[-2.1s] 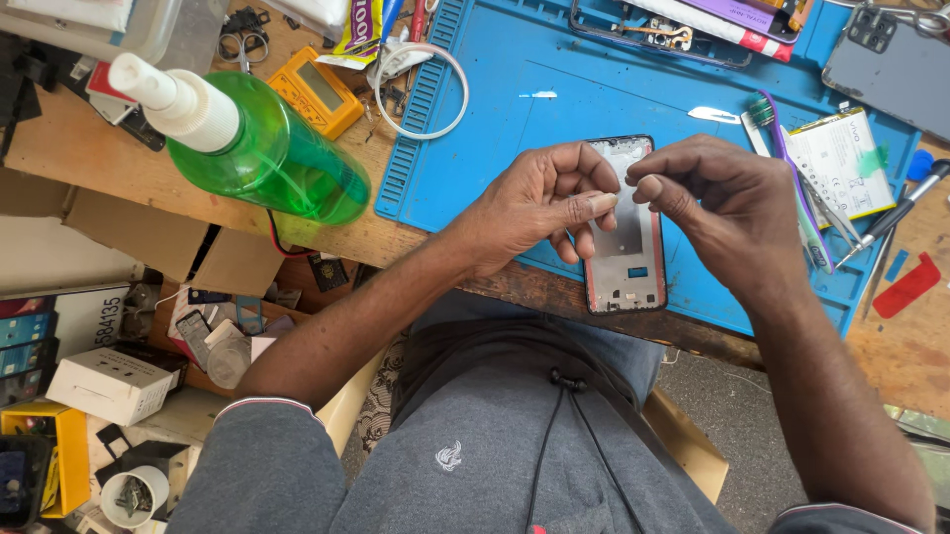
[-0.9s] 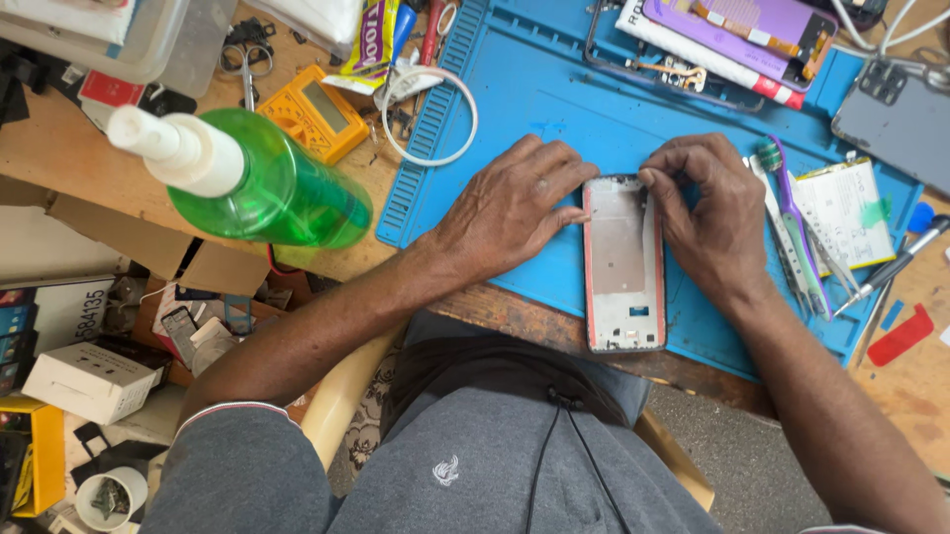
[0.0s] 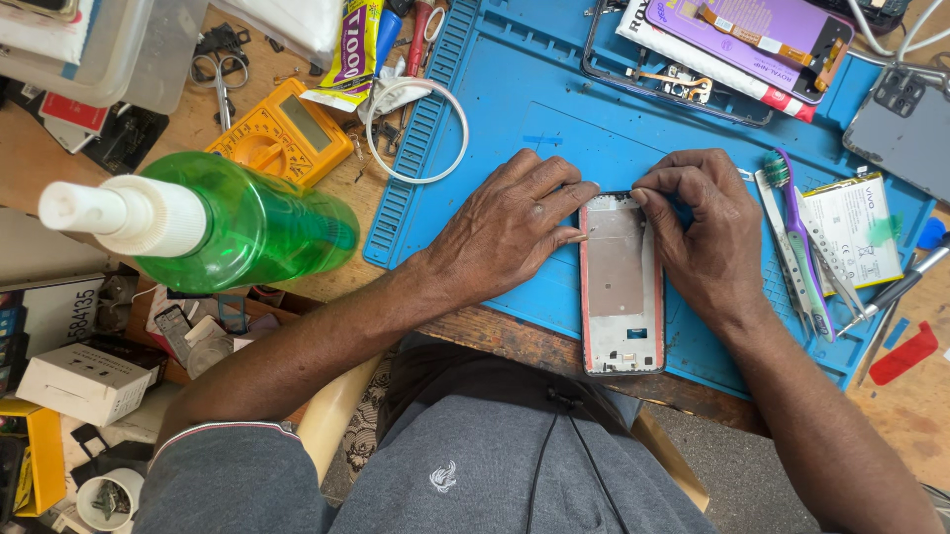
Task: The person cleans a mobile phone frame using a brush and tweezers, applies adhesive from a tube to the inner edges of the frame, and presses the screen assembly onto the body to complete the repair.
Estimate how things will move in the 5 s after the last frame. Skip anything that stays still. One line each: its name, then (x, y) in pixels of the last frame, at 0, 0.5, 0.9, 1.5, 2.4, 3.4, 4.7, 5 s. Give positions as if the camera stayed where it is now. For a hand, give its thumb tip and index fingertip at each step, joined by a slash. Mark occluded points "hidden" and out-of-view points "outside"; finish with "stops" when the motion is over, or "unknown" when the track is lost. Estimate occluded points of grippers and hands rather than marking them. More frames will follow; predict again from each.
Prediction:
left hand: (576, 245)/(594, 189) (587, 250)/(606, 192) (592, 259)/(603, 189) (589, 241)/(604, 181) (594, 259)/(607, 186) (591, 257)/(610, 187) (620, 177)/(588, 190) (622, 176)/(592, 187)
right hand: (637, 193)/(648, 191) (633, 196)/(644, 187) (636, 195)/(641, 183) (653, 221)/(630, 195) (648, 190)/(646, 182) (650, 193)/(642, 173) (641, 179)/(640, 179) (640, 182)/(639, 181)

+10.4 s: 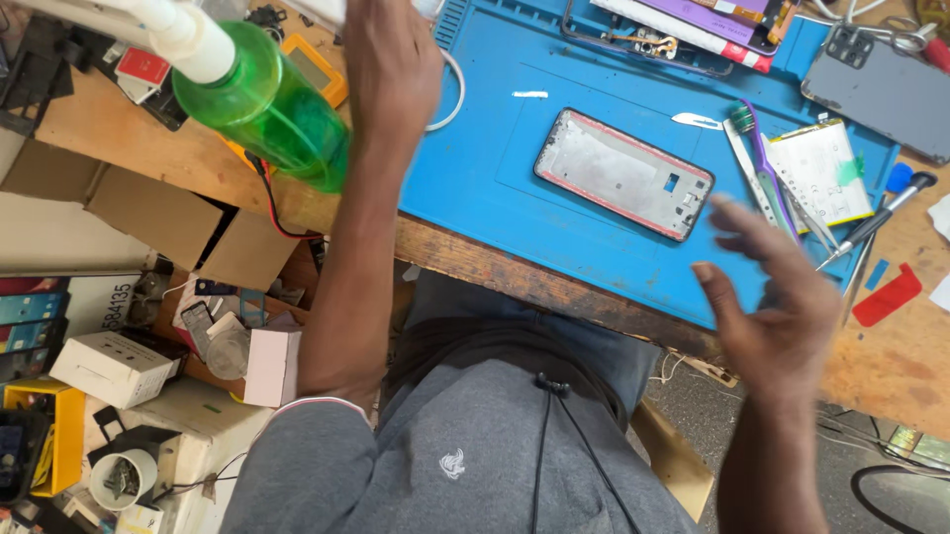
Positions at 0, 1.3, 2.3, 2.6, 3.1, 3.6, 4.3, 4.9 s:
red-edged phone frame: (623, 175) (623, 175) (623, 175) (623, 175) (623, 175) (623, 175) (660, 139) (669, 86)
yellow glue tube: hidden (577, 292) (620, 319) (626, 318) (782, 271) (775, 235) (780, 230) (700, 86)
blue glue tube cap: hidden (516, 276) (548, 302) (549, 302) (509, 123) (500, 123) (487, 123) (487, 123)
right hand: (683, 264)/(720, 200) (599, 314)/(614, 291) (621, 334)/(632, 310) (628, 328)/(637, 306) (790, 289)/(785, 278) (800, 248)/(786, 209) (809, 240)/(800, 204) (696, 107)/(717, 75)

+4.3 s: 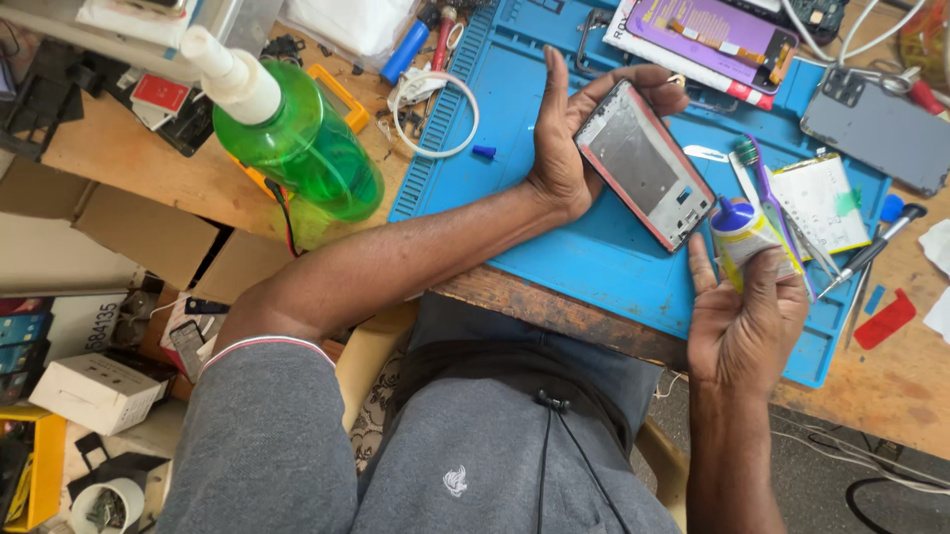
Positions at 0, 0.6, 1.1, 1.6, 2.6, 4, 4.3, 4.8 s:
red-edged phone frame: (646, 165) (653, 121) (659, 121) (659, 122) (659, 124) (668, 118) stops
yellow glue tube: (753, 245) (681, 128) (665, 136) (663, 135) (657, 137) (655, 146) stops
left hand: (547, 58)/(660, 79) (548, 19)/(658, 53) (560, 27)/(662, 58) (569, 30)/(664, 59) (570, 30)/(661, 60) (573, 20)/(671, 68) stops
right hand: (781, 256)/(772, 223) (677, 137)/(694, 110) (662, 148)/(678, 124) (660, 147)/(674, 123) (655, 150)/(666, 124) (650, 157)/(665, 135) (650, 156)/(664, 131) (657, 153)/(666, 130)

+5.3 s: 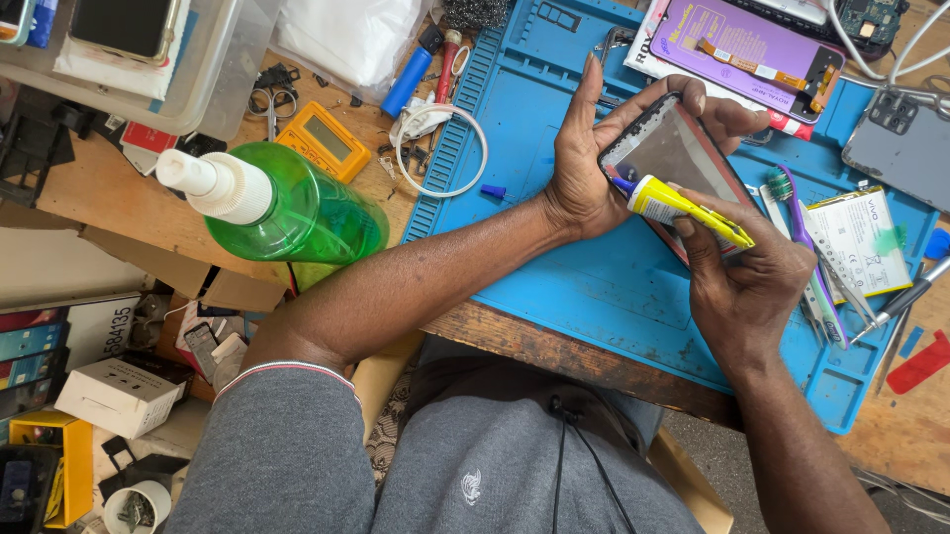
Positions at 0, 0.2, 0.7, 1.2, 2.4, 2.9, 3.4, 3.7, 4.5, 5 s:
red-edged phone frame: (680, 175) (678, 173) (673, 168) (663, 158) (636, 130) (619, 116) (609, 110) stops
yellow glue tube: (681, 209) (682, 210) (686, 212) (685, 212) (691, 207) (687, 203) (689, 204) (693, 208) (700, 216) (752, 184)
left hand: (581, 63)/(689, 112) (577, 61)/(684, 112) (565, 53)/(679, 101) (544, 39)/(666, 92) (510, 15)/(641, 50) (494, 10)/(622, 19) (500, 6)/(607, 19) (511, 7)/(608, 26) (516, 25)/(609, 49) outside/(616, 22)
right hand: (679, 214)/(687, 191) (678, 216)/(685, 197) (684, 217)/(691, 196) (684, 216)/(692, 199) (686, 210)/(698, 198) (684, 208)/(695, 187) (688, 207)/(698, 185) (690, 211)/(700, 188) (700, 214)/(708, 198) (750, 186)/(763, 167)

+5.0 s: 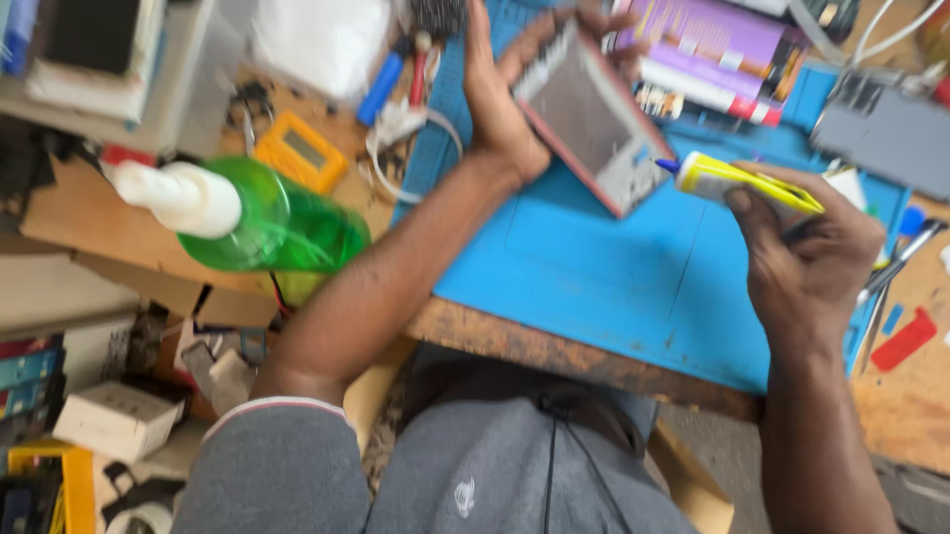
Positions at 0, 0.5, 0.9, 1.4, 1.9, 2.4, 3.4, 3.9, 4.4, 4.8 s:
red-edged phone frame: (594, 119) (619, 159) (622, 158) (625, 165) (624, 164) (625, 163) (622, 161) (621, 161) stops
yellow glue tube: (738, 182) (706, 89) (694, 95) (690, 97) (688, 94) (686, 92) (685, 93) (681, 95) (667, 105) (663, 109)
left hand: (473, 6)/(596, 25) (490, 34)/(620, 54) (490, 35)/(624, 51) (496, 41)/(608, 60) (499, 41)/(607, 64) (498, 42)/(605, 64) (494, 43)/(602, 63) (494, 46)/(600, 67) stops
right hand: (737, 185)/(748, 165) (700, 93)/(706, 72) (691, 101)/(698, 84) (686, 103)/(691, 78) (681, 104)/(688, 78) (681, 106)/(687, 78) (682, 102)/(690, 81) (678, 103)/(688, 85) (658, 112)/(679, 83) (655, 118)/(672, 79)

